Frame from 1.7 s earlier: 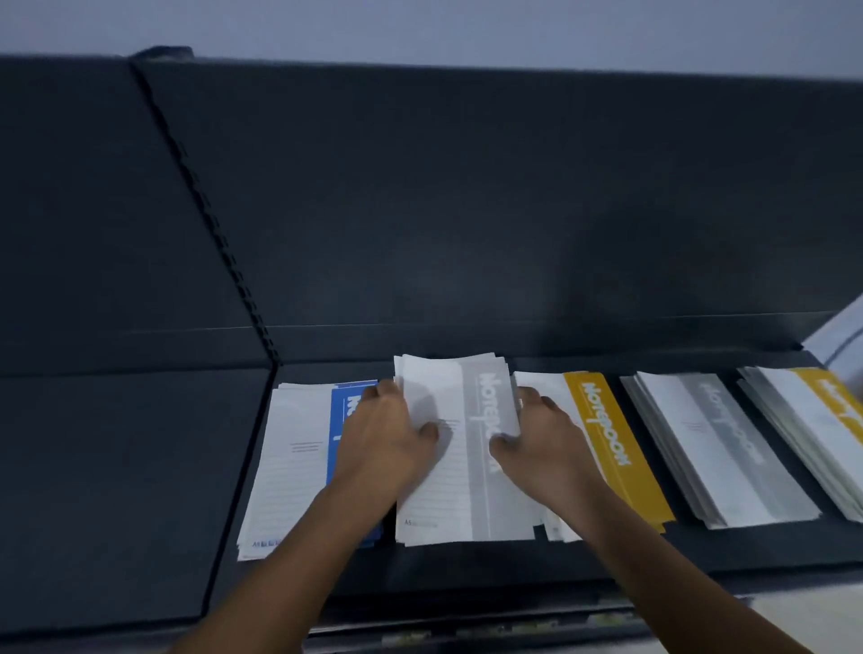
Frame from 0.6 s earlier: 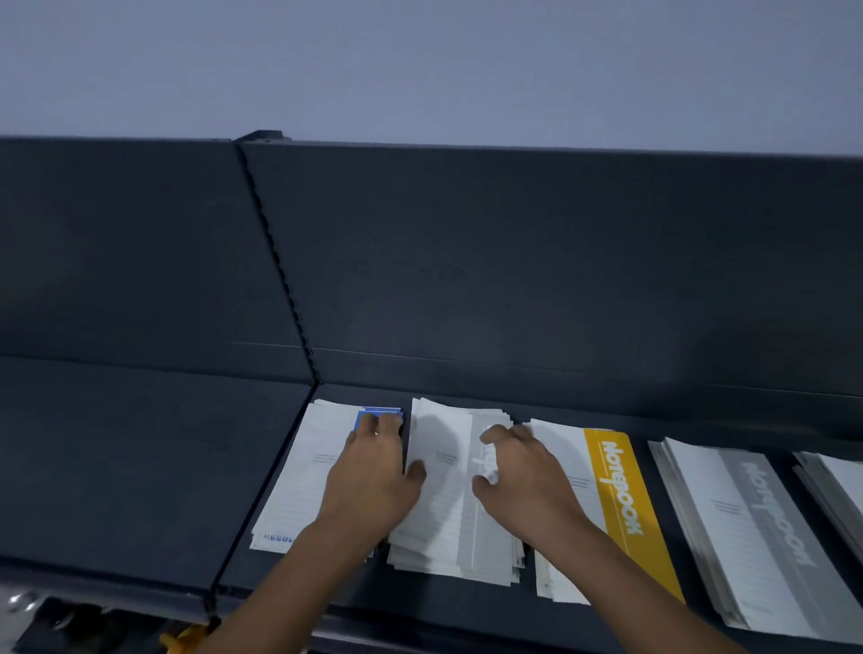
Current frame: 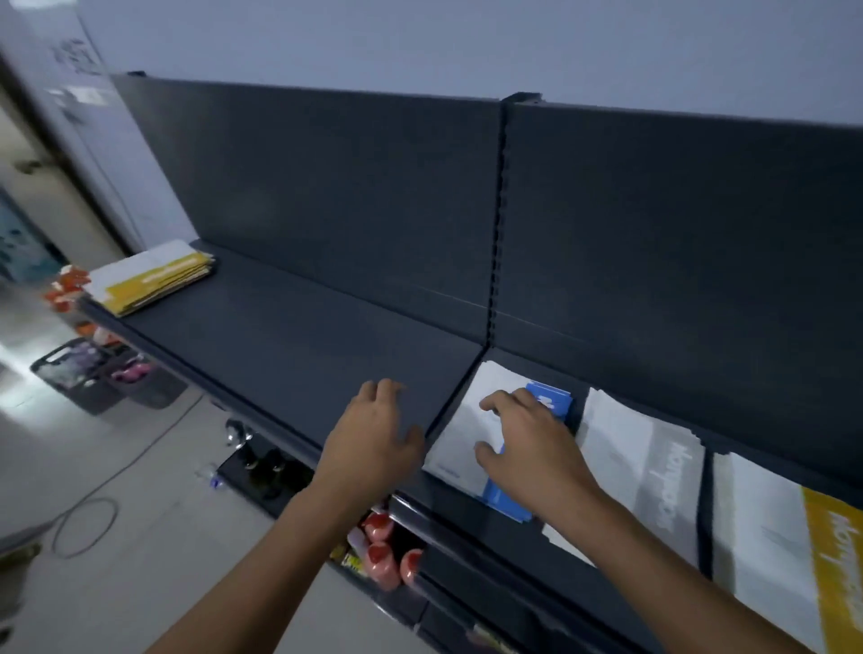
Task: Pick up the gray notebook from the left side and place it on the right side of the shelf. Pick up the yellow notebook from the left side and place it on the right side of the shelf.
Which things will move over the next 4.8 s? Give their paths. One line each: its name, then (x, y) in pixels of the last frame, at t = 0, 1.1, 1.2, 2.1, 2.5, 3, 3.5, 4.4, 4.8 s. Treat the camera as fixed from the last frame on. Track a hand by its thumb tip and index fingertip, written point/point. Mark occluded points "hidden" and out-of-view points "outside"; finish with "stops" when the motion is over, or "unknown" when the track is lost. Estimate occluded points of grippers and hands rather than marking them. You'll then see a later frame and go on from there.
yellow and white notebook stack: (148, 272) (148, 272) (148, 272) (148, 272) (148, 272) (146, 273) (138, 279) (123, 270) (130, 253)
left hand: (420, 417)/(400, 382) (108, 318)/(104, 301) (98, 306)/(94, 290) (66, 266)/(78, 258) (113, 248)/(122, 238) (139, 253)/(140, 246) (126, 268)/(130, 260) (126, 247)/(119, 240) (128, 224)/(138, 218)
right hand: (479, 433)/(480, 396) (142, 316)/(151, 296) (136, 303)/(146, 284) (114, 273)/(130, 264) (148, 261)/(167, 256) (160, 265)/(171, 270) (149, 267)/(156, 272) (134, 264)/(145, 259) (141, 251)/(154, 246)

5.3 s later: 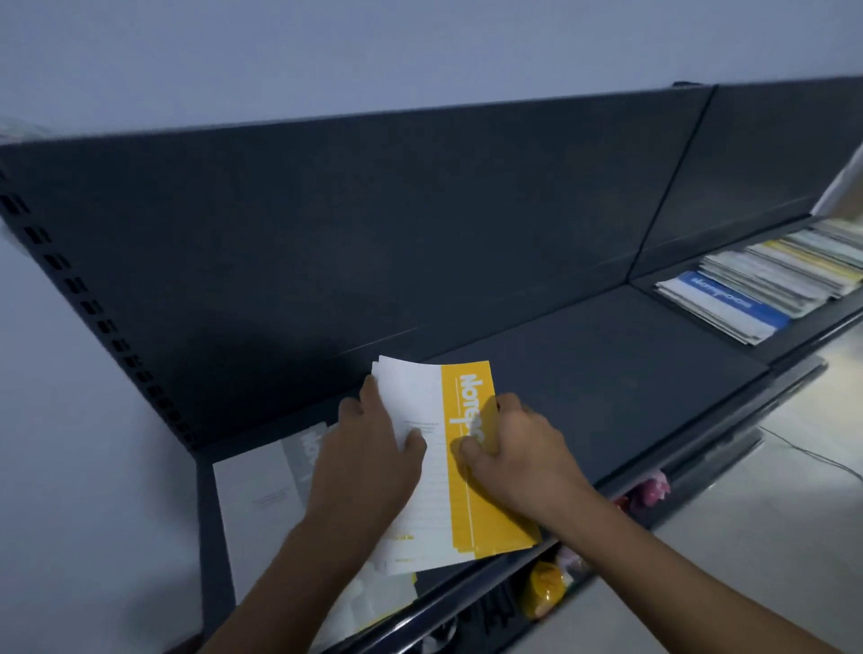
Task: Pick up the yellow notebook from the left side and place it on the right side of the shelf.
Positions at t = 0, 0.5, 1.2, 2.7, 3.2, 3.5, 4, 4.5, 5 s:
yellow and white notebook stack: (442, 461) (697, 388) (835, 309) outside (847, 246) (830, 254) stops
left hand: (417, 417)/(372, 364) (672, 349)/(631, 313) (819, 281)/(783, 255) outside/(845, 219) (826, 234)/(801, 222) (807, 242)/(782, 228) (807, 244)/(787, 236) (828, 231)/(808, 220) (828, 241)/(805, 232)
right hand: (462, 430)/(486, 413) (713, 368)/(731, 358) outside outside (843, 236)/(837, 231) (820, 245)/(816, 243) (812, 249)/(805, 242) (830, 231)/(814, 222) (834, 233)/(813, 225)

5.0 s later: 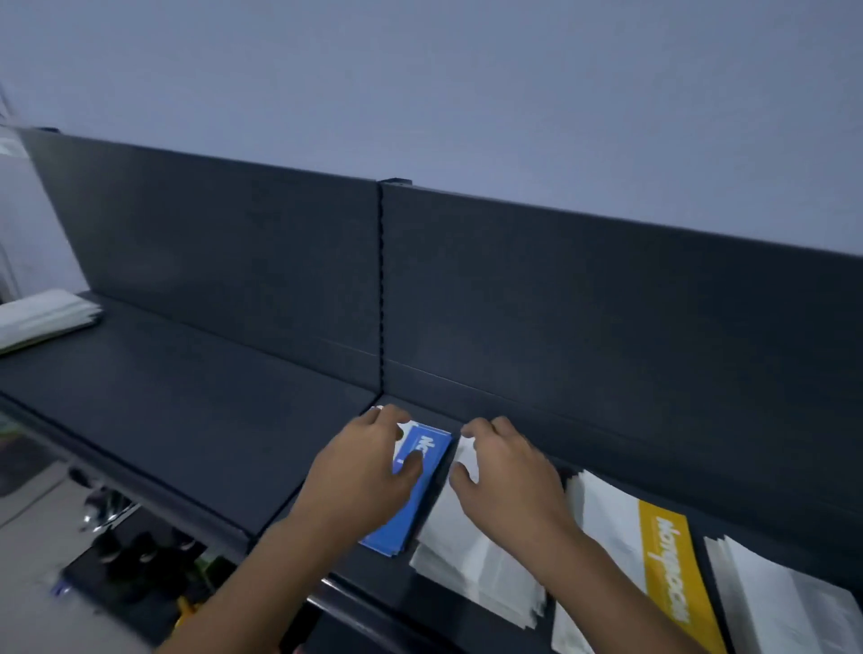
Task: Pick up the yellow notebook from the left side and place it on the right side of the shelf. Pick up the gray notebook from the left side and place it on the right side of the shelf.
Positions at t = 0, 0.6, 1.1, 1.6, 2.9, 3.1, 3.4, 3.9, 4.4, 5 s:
gray and white notebook stack: (40, 316) (40, 316) (40, 316) (40, 316) (30, 332) (33, 333) (33, 333) (28, 338) (23, 335) (35, 321)
left hand: (419, 445)/(411, 411) (156, 383)/(156, 362) (43, 344)/(41, 329) outside (3, 306)/(5, 295) (11, 307)/(17, 294) (8, 313)/(11, 301) outside/(14, 311) outside/(6, 314) (9, 284)/(25, 283)
right hand: (455, 448)/(461, 425) (182, 381)/(204, 360) (56, 340)/(77, 326) (22, 315)/(43, 307) (18, 320)/(42, 323) (25, 327)/(21, 329) (24, 315)/(36, 323) (17, 317)/(37, 323) (8, 311)/(33, 307) (16, 306)/(40, 305)

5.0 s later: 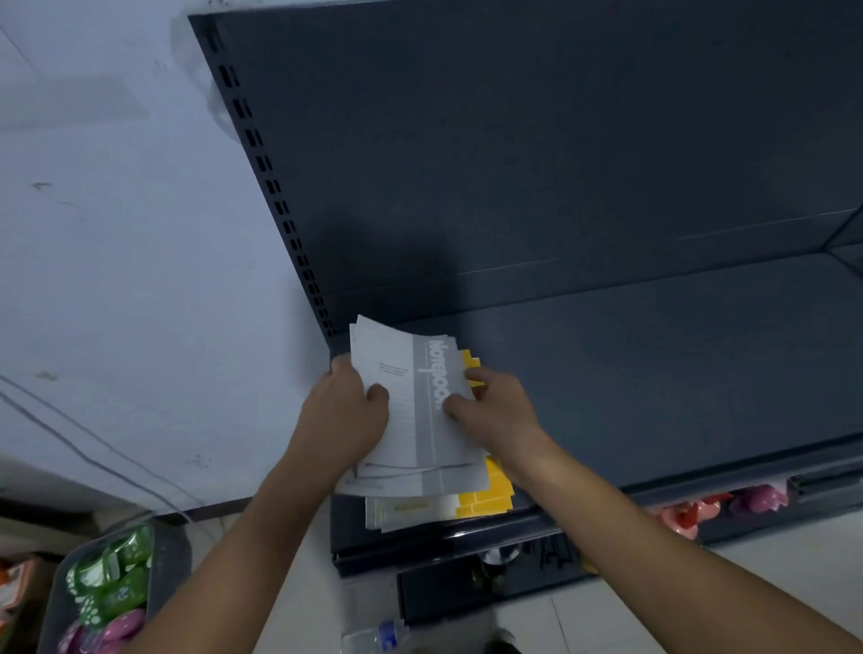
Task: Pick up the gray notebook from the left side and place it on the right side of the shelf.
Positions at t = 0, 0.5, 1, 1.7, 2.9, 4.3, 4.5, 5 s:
gray and white notebook stack: (411, 409) (564, 367) outside outside outside outside outside outside
left hand: (373, 378)/(361, 367) (548, 346)/(518, 282) outside/(827, 324) outside outside outside outside outside
right hand: (450, 397)/(448, 378) (599, 361)/(625, 329) outside outside outside outside outside outside

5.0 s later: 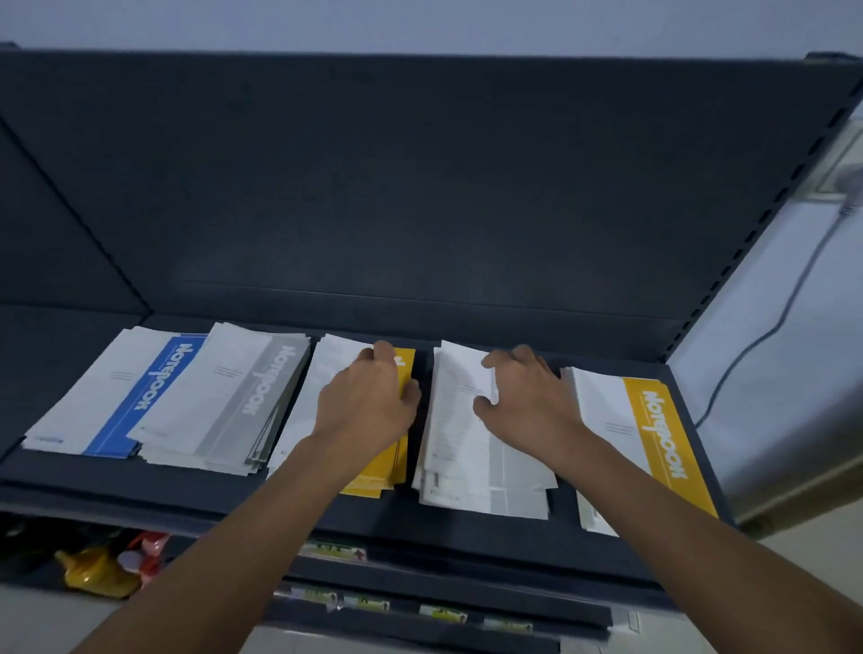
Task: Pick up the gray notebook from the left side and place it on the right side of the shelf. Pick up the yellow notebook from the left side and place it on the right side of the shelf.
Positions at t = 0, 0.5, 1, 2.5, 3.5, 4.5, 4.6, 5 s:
left hand: (412, 373)/(390, 349) (254, 373)/(233, 349) outside outside outside outside outside outside
right hand: (480, 392)/(490, 356) (313, 384)/(320, 354) (46, 397)/(63, 366) outside outside outside outside outside

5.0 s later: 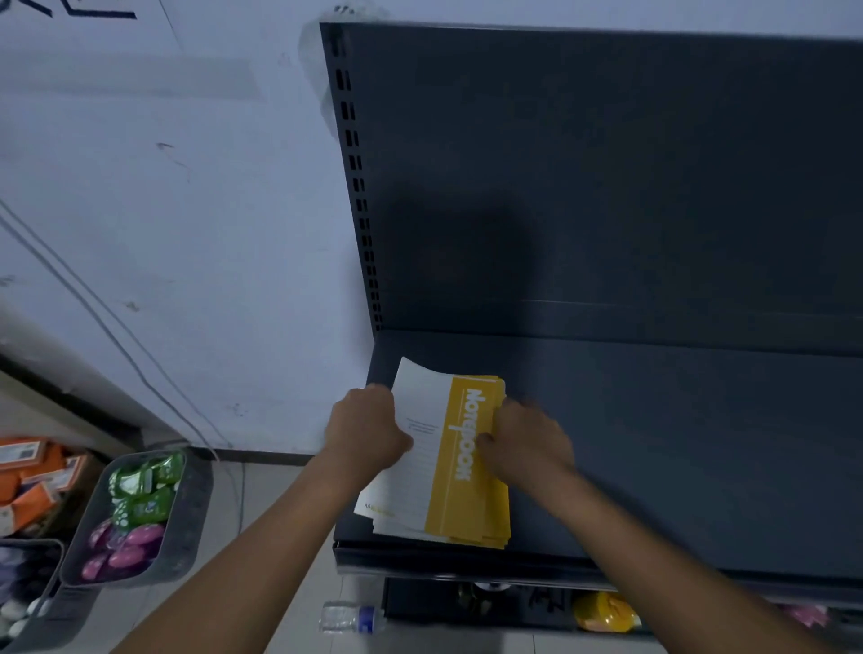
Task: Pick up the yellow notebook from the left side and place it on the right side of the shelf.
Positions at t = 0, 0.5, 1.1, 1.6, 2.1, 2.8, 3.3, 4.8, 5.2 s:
yellow and white notebook stack: (440, 456) (427, 454) (425, 451) (421, 436) (509, 433) (839, 528) outside outside outside
left hand: (404, 437)/(385, 422) (388, 436)/(377, 438) (391, 432)/(367, 424) (398, 407)/(385, 400) (483, 400)/(466, 384) (835, 477)/(786, 452) outside outside outside
right hand: (486, 426)/(500, 420) (479, 443)/(495, 442) (474, 443)/(488, 423) (466, 440)/(471, 436) (541, 426)/(565, 416) outside outside outside outside

